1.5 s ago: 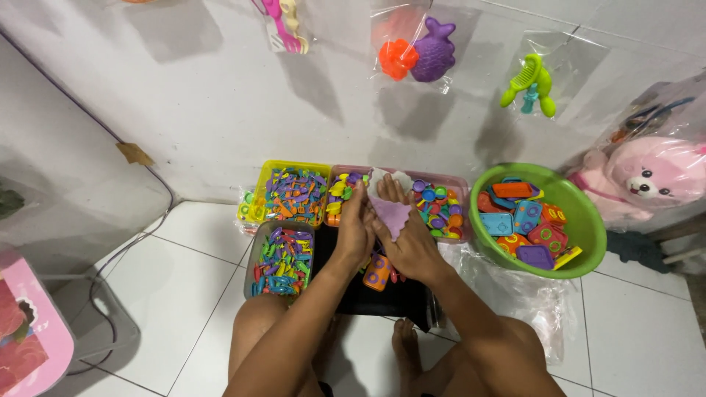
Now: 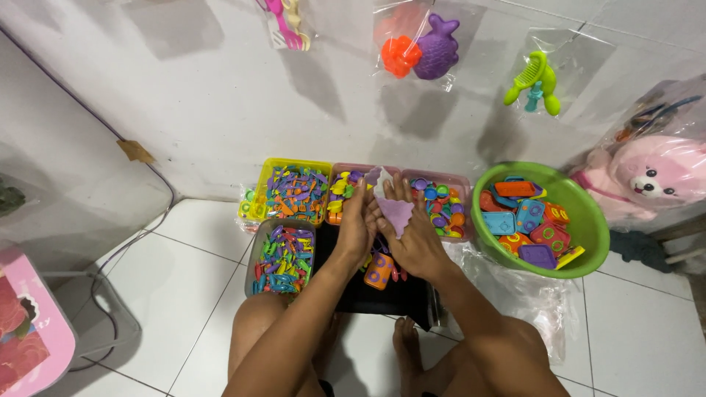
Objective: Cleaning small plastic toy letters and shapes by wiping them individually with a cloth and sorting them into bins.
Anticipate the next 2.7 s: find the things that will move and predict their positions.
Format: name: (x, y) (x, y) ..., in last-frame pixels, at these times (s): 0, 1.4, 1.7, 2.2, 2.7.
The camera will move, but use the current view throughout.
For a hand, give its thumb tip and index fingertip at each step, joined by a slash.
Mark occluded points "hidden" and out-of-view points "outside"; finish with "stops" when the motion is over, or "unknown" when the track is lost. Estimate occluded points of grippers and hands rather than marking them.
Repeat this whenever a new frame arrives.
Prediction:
purple cleaning cloth: (392, 207) (442, 207) (421, 213) (426, 215) (446, 202)
left hand: (355, 176)/(383, 176) (381, 220)/(381, 213) (386, 210)/(390, 212) (408, 222)/(402, 215) (387, 253)/(380, 248)
right hand: (377, 222)/(379, 189) (469, 189)/(460, 186) (460, 186)/(441, 187) (460, 187)/(439, 189) (480, 185)/(470, 182)

